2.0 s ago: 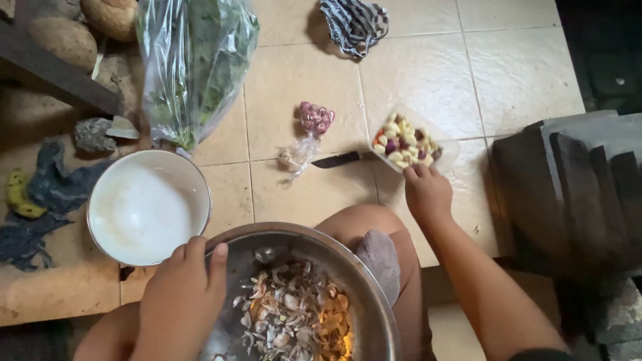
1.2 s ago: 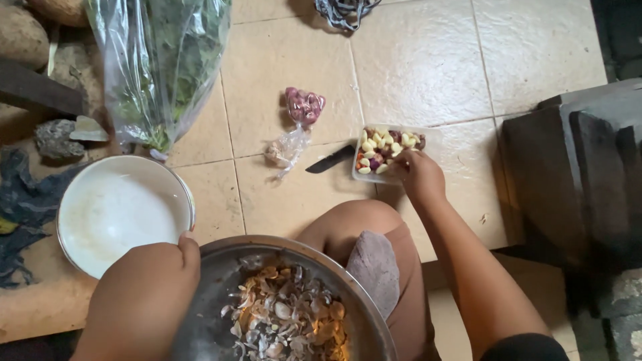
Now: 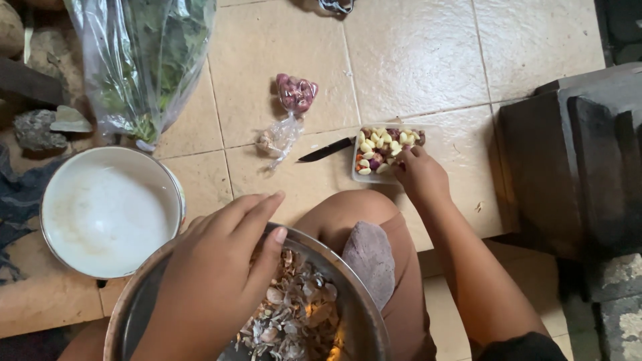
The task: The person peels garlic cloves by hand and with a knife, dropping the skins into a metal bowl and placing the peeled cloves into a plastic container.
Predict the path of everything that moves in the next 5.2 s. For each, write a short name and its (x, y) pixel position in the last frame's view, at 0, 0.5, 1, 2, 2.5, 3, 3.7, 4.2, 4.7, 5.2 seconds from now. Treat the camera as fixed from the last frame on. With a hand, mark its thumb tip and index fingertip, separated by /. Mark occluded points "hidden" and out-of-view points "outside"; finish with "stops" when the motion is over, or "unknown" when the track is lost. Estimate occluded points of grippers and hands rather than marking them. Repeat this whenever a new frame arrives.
large metal bowl of peels: (249, 326) (271, 341) stops
dark-bladed kitchen knife: (336, 147) (336, 147) (336, 147) (396, 145) (268, 322) (241, 356) (247, 342) (249, 335) (237, 311) (239, 314)
pale yellow garlic clove: hidden (321, 186) (257, 193) (217, 295) (173, 292) (233, 327) (233, 326) (232, 323) (218, 311) (218, 314)
left hand: (277, 234)/(273, 197) (288, 201)/(277, 202) (250, 198)/(268, 183) (219, 314)/(220, 289) (181, 309)/(183, 291) (215, 332)/(234, 314) (220, 344)/(235, 318) (224, 342)/(229, 321) (204, 331)/(215, 302) (208, 332)/(218, 304)
right hand: (395, 169)/(402, 163) (334, 195)/(329, 174) (341, 156)/(339, 135) (393, 158)/(400, 133) outside outside outside/(279, 357) outside/(279, 350) (252, 348)/(279, 332) (250, 355)/(278, 343)

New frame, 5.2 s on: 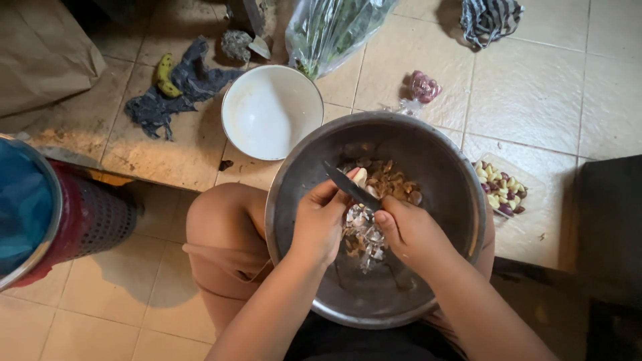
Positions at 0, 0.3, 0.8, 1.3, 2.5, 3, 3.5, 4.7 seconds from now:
pale yellow garlic clove: (359, 178) (362, 176) (362, 180) (361, 182) (355, 184) (350, 183) (350, 186) (345, 187)
left hand: (350, 186)/(358, 173) (353, 185)/(359, 174) (354, 188)/(362, 177) (352, 188)/(361, 177) (349, 191)/(356, 182) (338, 190)/(347, 181) (337, 194)/(347, 187) (329, 192)/(341, 191)
right hand: (376, 212)/(389, 220) (377, 213)/(389, 220) (377, 215)/(387, 223) (374, 214)/(380, 215) (367, 219)/(382, 220) (367, 220)/(383, 219) (366, 221)/(382, 222) (372, 218)/(387, 219)

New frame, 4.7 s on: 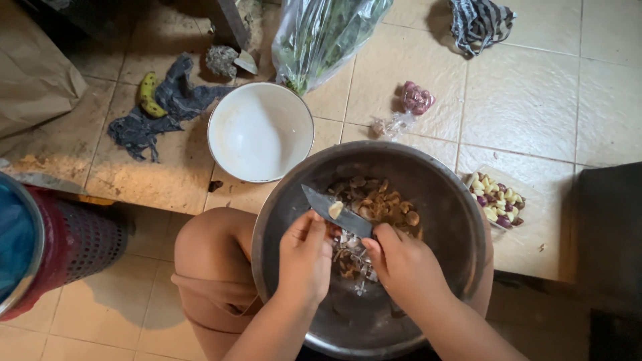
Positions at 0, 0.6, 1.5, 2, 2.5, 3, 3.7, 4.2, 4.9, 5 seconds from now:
large metal bowl of peels: (369, 250) (369, 250) (369, 250) (369, 250) (369, 250) (369, 250) (346, 242) (327, 238) (332, 241) (340, 253)
dark-bladed kitchen knife: (347, 219) (354, 219) (343, 230) (341, 230) (348, 218) (365, 206) (387, 188) (547, 174) (496, 176) (515, 175)
pale yellow garlic clove: (335, 211) (327, 211) (331, 218) (344, 225) (340, 231) (354, 230) (373, 224) hidden hidden hidden
left hand: (319, 216)/(331, 215) (315, 212)/(327, 204) (325, 217)/(335, 214) (334, 226)/(346, 220) (327, 229)/(334, 223) (343, 222)/(355, 226) (276, 212)/(231, 181) (249, 222)/(241, 178) (253, 226)/(246, 185) (259, 232)/(252, 189)
right hand: (365, 244)/(380, 243) (369, 239)/(376, 252) (361, 246)/(377, 233) (359, 248)/(376, 239) (366, 243)/(379, 237) (361, 249)/(375, 226) (373, 230)/(370, 217) (530, 201)/(543, 195) (477, 190)/(478, 194) (490, 192)/(492, 209)

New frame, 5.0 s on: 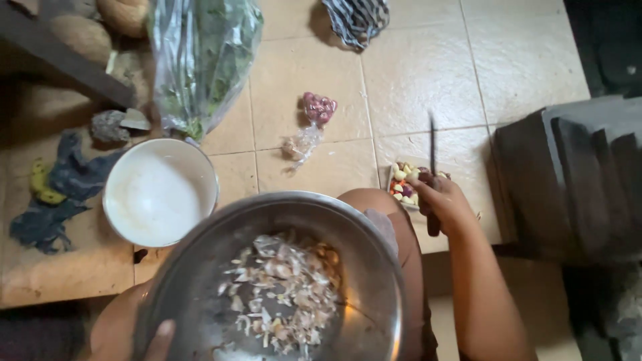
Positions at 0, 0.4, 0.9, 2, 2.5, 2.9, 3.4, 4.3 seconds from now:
large metal bowl of peels: (269, 301) (279, 330) (292, 308) stops
dark-bladed kitchen knife: (433, 160) (380, 226) (237, 260) (204, 335) (195, 324) (195, 324) (188, 330) (212, 269)
pale yellow garlic clove: (412, 178) (360, 300) (229, 339) (219, 301) (222, 292) (217, 294) (221, 294) (227, 300)
left hand: (167, 314)/(147, 270) (195, 359)/(173, 318) outside/(197, 341) (208, 294)/(224, 293) (207, 289)/(230, 279) (200, 290)/(220, 284) (205, 287)/(218, 290) (214, 287)/(228, 295)
right hand: (415, 183)/(423, 199) (377, 309)/(352, 305) (253, 319)/(259, 322) (245, 347)/(220, 287) (240, 336)/(209, 294) (239, 336)/(213, 294) (240, 341)/(201, 310) (250, 298)/(236, 259)

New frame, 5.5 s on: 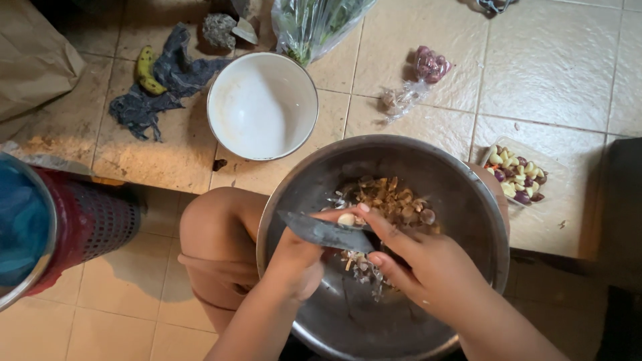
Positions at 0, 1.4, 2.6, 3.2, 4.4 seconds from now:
dark-bladed kitchen knife: (339, 236) (340, 215) (338, 246) (340, 238) (342, 258)
pale yellow garlic clove: (347, 220) (339, 234) (347, 228) (345, 224) (346, 221)
left hand: (330, 230)/(345, 217) (334, 230)/(342, 229) (340, 241)/(340, 225) (343, 235)/(343, 216) (339, 223)/(348, 214)
right hand: (371, 259)/(363, 206) (376, 246)/(366, 204) (374, 262)/(358, 213) (374, 259)/(358, 211) (379, 272)/(371, 243)

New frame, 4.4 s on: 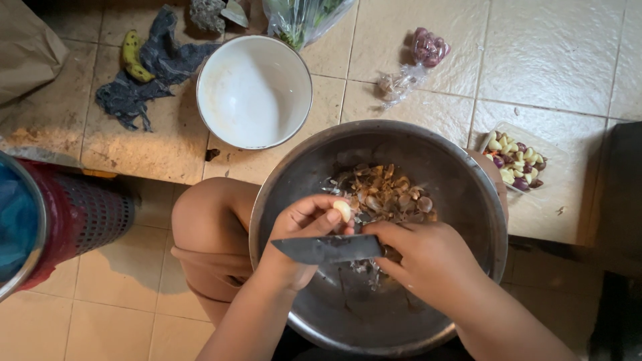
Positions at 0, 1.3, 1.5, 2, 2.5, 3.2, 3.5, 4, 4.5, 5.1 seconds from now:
dark-bladed kitchen knife: (339, 249) (329, 230) (345, 217) (327, 239) (331, 243) (326, 241) (324, 252) (324, 253) (329, 242) (329, 250)
pale yellow garlic clove: (342, 211) (336, 213) (336, 214) (335, 214) (336, 216) (337, 217) (336, 222) (336, 224) (336, 219) (338, 224)
left hand: (335, 213)/(344, 204) (325, 232)/(324, 216) (326, 225)/(334, 211) (327, 216)/(337, 207) (327, 216)/(333, 214) (332, 218)/(338, 217) (329, 217)/(336, 219) (329, 219)/(337, 221) (327, 221)/(337, 220) (331, 224)/(332, 221)
right hand: (376, 263)/(368, 233) (367, 251)/(350, 210) (377, 242)/(366, 197) (363, 255)/(348, 211) (367, 258)/(356, 202) (364, 258)/(348, 215) (364, 269)/(346, 221) (365, 268)/(343, 226) (371, 258)/(351, 218) (369, 263)/(350, 211)

